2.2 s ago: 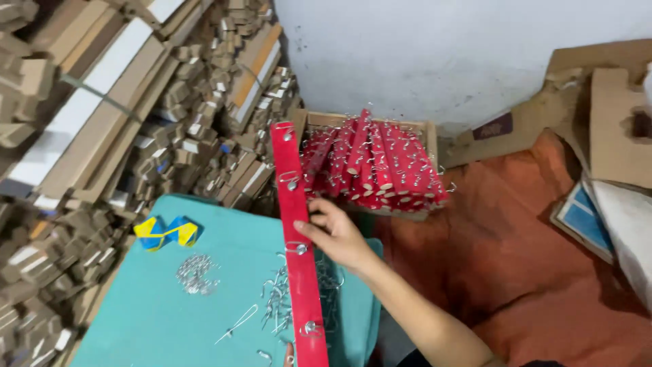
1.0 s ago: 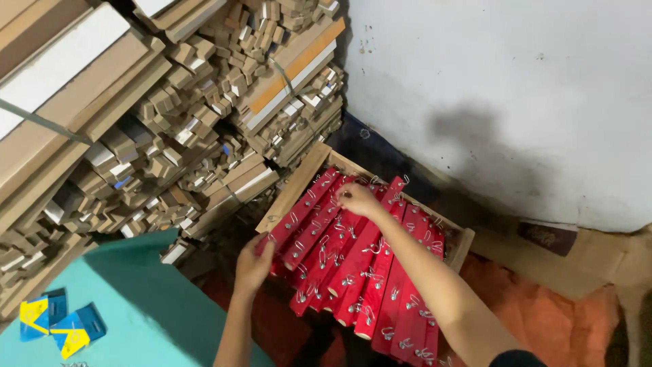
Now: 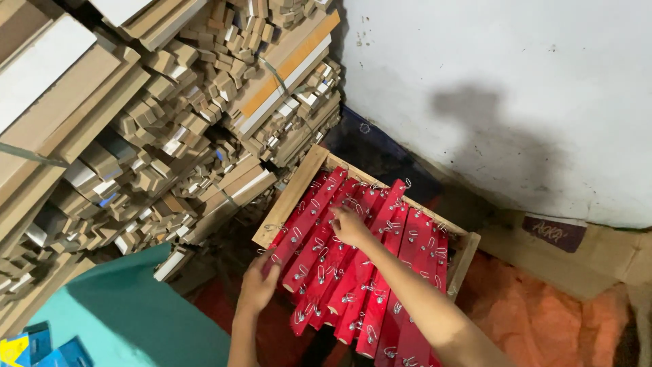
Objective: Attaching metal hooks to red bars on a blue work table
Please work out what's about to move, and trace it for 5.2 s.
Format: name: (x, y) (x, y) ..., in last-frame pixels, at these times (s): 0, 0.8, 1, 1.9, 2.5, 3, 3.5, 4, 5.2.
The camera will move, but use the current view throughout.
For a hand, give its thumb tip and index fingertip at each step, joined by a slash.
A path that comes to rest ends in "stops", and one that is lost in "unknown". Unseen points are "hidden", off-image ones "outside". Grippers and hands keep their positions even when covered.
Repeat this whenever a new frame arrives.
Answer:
red bar with metal hooks: (304, 221) (302, 235) (286, 244) hidden hidden hidden hidden hidden hidden
left hand: (277, 262)/(275, 248) (286, 284)/(250, 260) (310, 303)/(280, 267) outside outside outside outside outside outside
right hand: (334, 226)/(329, 210) (333, 244)/(330, 229) (314, 267)/(307, 258) outside outside outside outside outside outside

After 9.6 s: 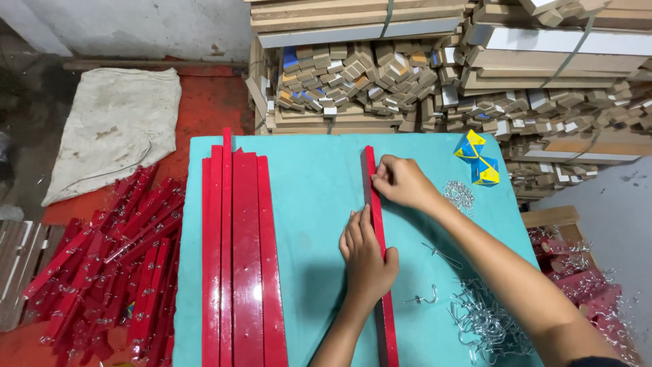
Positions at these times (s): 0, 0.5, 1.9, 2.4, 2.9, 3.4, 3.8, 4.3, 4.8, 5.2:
red wooden bar: (380, 253) (381, 254) (382, 255) (382, 255) (381, 258) (379, 240) (383, 245) (379, 243) (378, 239) (377, 237)
small screw eye: (374, 176) (374, 176) (374, 176) (374, 175) (373, 175) (374, 155) stops
small screw eye: hidden hidden hidden hidden hidden (457, 205) (455, 232) (386, 313) stops
left hand: (385, 256)/(369, 206) (385, 256)/(369, 206) (387, 256)/(369, 206) (385, 256)/(370, 207) (385, 256)/(370, 209) (385, 227)/(370, 187) (405, 315)/(384, 258) (403, 353)/(381, 297) stops
right hand: (374, 181)/(379, 178) (377, 182)/(382, 179) (374, 180)/(382, 179) (377, 178)/(377, 176) (377, 181)/(385, 180) (454, 210)/(457, 207) (456, 234)/(455, 231) (397, 317)/(391, 315) (391, 315)/(390, 316) (389, 326)/(387, 308)

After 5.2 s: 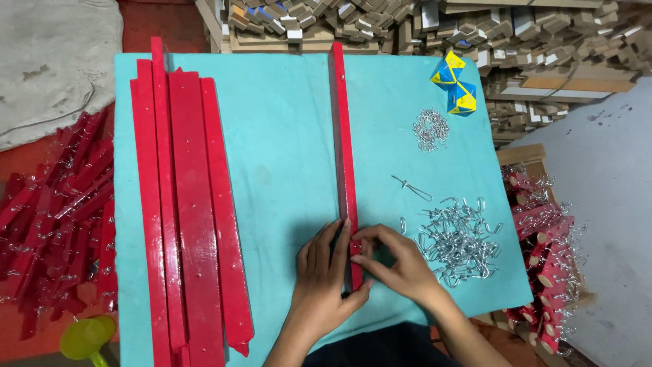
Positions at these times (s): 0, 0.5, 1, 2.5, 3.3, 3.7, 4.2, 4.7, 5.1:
red wooden bar: (345, 166) (345, 164) (346, 163) (346, 164) (343, 162) (342, 158) (331, 162) stops
small screw eye: (342, 77) (342, 77) (342, 77) (342, 77) (342, 77) (342, 77) (322, 74) (318, 80) (318, 80)
small screw eye: (354, 245) (354, 243) (355, 243) (355, 241) (357, 233) (358, 230) (325, 241) (322, 236) (322, 236)
metal hook: hidden hidden hidden hidden hidden hidden (390, 235) (384, 235) (361, 264)
left hand: (370, 281)/(348, 225) (371, 281)/(348, 224) (373, 281)/(348, 223) (366, 282)/(345, 223) (362, 282)/(340, 224) (362, 277)/(340, 224) (338, 268)/(322, 223) (358, 294)/(336, 228) (362, 287)/(339, 230)
right hand: (357, 257)/(355, 240) (359, 249)/(363, 249) (363, 249)/(357, 247) (351, 243)/(362, 248) (356, 245)/(352, 236) (353, 236)/(363, 240) (384, 234)/(395, 210) (395, 237)/(399, 241) (370, 270)/(361, 265)

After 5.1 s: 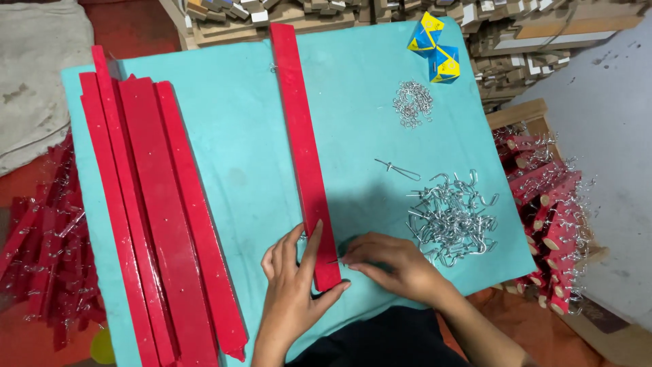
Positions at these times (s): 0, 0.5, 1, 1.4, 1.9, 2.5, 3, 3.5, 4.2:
red wooden bar: (306, 156) (305, 157) (303, 155) (305, 152) (305, 159) (308, 169) stops
metal hook: (345, 261) (346, 268) (338, 273) (335, 277) (331, 283) stops
metal hook: hidden hidden hidden hidden hidden (415, 210) (340, 224) (342, 215) (329, 220)
left hand: (352, 282)/(321, 227) (350, 281)/(321, 227) (344, 281)/(320, 226) (331, 284)/(321, 227) (348, 282)/(320, 227) (358, 299)/(323, 234) (362, 303)/(315, 223) (358, 300)/(316, 224) (358, 298)/(315, 223)
right hand: (355, 267)/(346, 262) (360, 275)/(348, 269) (345, 286)/(349, 284) (334, 285)/(328, 285) (396, 237)/(411, 226) (411, 213)/(412, 220) (336, 228)/(339, 227) (338, 217)/(339, 222) (336, 225)/(332, 227)

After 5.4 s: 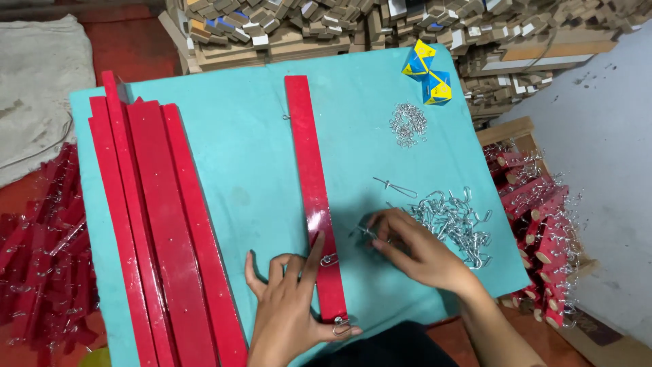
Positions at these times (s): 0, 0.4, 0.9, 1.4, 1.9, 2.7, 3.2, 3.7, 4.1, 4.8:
red wooden bar: (314, 194) (316, 206) stops
metal hook: (368, 232) (340, 193) (327, 197) (321, 195) stops
metal hook: hidden hidden hidden hidden hidden (407, 233) (385, 172) (323, 134) (323, 132) (307, 126)
left hand: (364, 338)/(319, 238) (358, 335)/(319, 224) stops
right hand: (376, 241)/(383, 244) (345, 200)/(365, 205) (338, 198)/(332, 199) (339, 198)/(330, 201) (324, 204)/(321, 205) (410, 248)/(414, 234) (384, 180)/(382, 173) (321, 134)/(323, 136) (320, 133)/(323, 135) (313, 128)/(312, 133)

